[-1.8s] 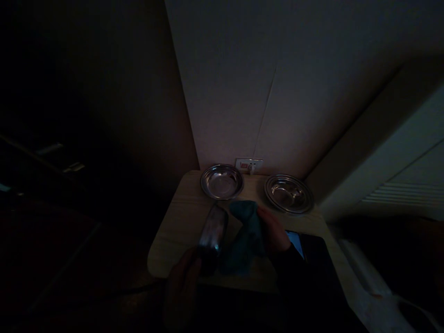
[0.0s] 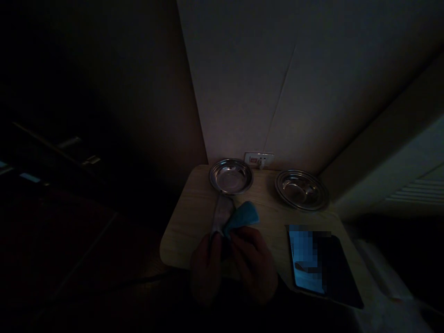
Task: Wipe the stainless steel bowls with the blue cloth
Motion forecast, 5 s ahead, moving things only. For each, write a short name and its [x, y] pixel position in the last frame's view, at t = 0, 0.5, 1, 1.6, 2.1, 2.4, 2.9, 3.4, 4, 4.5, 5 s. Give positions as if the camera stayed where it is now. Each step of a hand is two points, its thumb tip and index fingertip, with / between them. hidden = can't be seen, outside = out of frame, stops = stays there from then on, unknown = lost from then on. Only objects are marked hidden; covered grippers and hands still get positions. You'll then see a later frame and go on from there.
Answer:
stainless steel bowl: [223, 224] [219, 227] [226, 229] [226, 229] [225, 225] [221, 226] [224, 225] [228, 224] [229, 226] [234, 222] [236, 225]
blue cloth: [240, 222] [234, 214] [238, 208] [239, 218] [241, 219] [236, 220] [242, 243] [247, 239] [243, 249] [250, 247] [260, 245]
left hand: [219, 234]/[224, 243] [219, 228]/[223, 241] [226, 230]/[230, 244] [225, 234]/[227, 248] [225, 234]/[229, 246] [223, 234]/[228, 244] [220, 232]/[224, 244] [220, 236]/[223, 229] [225, 237]/[230, 234] [232, 238]/[236, 235] [225, 229]/[225, 226]
right hand: [235, 240]/[228, 228] [233, 227]/[224, 220] [234, 224]/[226, 225] [233, 219]/[228, 222] [233, 224]/[230, 227] [232, 219]/[228, 223] [234, 210]/[231, 211] [246, 230]/[241, 228] [231, 219]/[227, 224] [242, 205]/[238, 207] [260, 209]/[257, 208]

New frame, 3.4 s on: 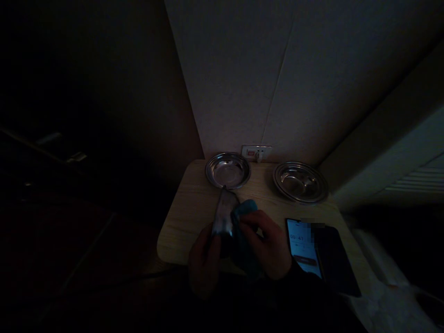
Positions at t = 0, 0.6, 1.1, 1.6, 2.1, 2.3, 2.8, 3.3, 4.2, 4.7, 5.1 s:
stainless steel bowl: [225, 220] [225, 222] [231, 218] [232, 221] [225, 214] [221, 213] [221, 216] [220, 215] [219, 215] [221, 213] [221, 211]
blue cloth: [244, 235] [240, 246] [247, 243] [257, 241] [241, 220] [238, 224] [237, 244] [236, 238] [236, 241] [234, 247] [244, 217]
left hand: [216, 234]/[219, 225] [221, 234]/[227, 230] [228, 235]/[233, 231] [221, 226]/[222, 222] [223, 223]/[224, 222] [220, 223]/[223, 224] [222, 225]/[225, 223] [219, 224]/[222, 219] [218, 228]/[223, 226] [218, 228]/[221, 224] [213, 232]/[214, 228]
right hand: [242, 226]/[238, 224] [226, 215]/[223, 221] [239, 201]/[235, 203] [258, 204]/[255, 203] [235, 227]/[229, 222] [234, 215]/[227, 214] [229, 208]/[224, 212] [225, 214]/[219, 216] [220, 208]/[218, 212] [218, 215]/[215, 218] [245, 185]/[242, 186]

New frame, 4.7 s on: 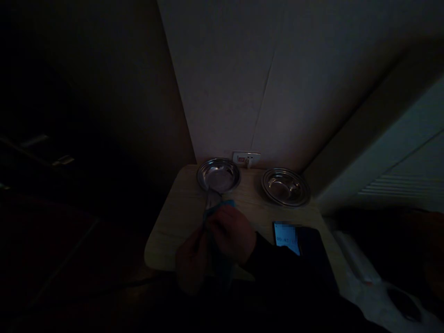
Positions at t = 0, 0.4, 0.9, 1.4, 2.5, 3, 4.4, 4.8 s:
stainless steel bowl: [210, 216] [210, 214] [209, 221] [205, 224] [202, 227] [200, 229] [201, 225] [203, 226]
blue cloth: [222, 248] [232, 219] [225, 220] [220, 220] [217, 245] [215, 245] [216, 252] [225, 240]
left hand: [207, 230]/[211, 227] [202, 234]/[203, 232] [201, 234]/[203, 230] [199, 234]/[202, 229] [203, 237]/[206, 232] [203, 236]/[208, 233] [202, 237]/[207, 232] [196, 242]/[200, 238]
right hand: [207, 218]/[204, 220] [233, 189]/[230, 190] [224, 217]/[220, 215] [221, 221]/[218, 220] [210, 214]/[205, 217] [208, 214]/[205, 219] [208, 218]/[205, 222] [222, 196]/[220, 199]

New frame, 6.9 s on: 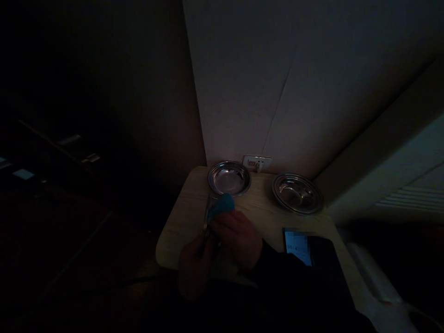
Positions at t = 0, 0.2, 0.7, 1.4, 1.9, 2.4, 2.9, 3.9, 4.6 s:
blue cloth: [222, 211] [225, 206] [223, 214] [228, 238] [229, 223] [224, 222] [237, 242] [246, 245] [251, 228]
left hand: [215, 237]/[219, 239] [216, 236]/[221, 240] [214, 240]/[218, 242] [203, 245]/[205, 235] [211, 241]/[212, 241] [207, 243]/[210, 241] [190, 242]/[190, 242] unknown
right hand: [215, 235]/[208, 229] [218, 232]/[209, 227] [215, 232]/[206, 227] [225, 232]/[217, 225] [222, 229]/[214, 223] [218, 228]/[210, 226] [229, 197]/[227, 201] [245, 207]/[242, 212] [268, 220]/[260, 218]

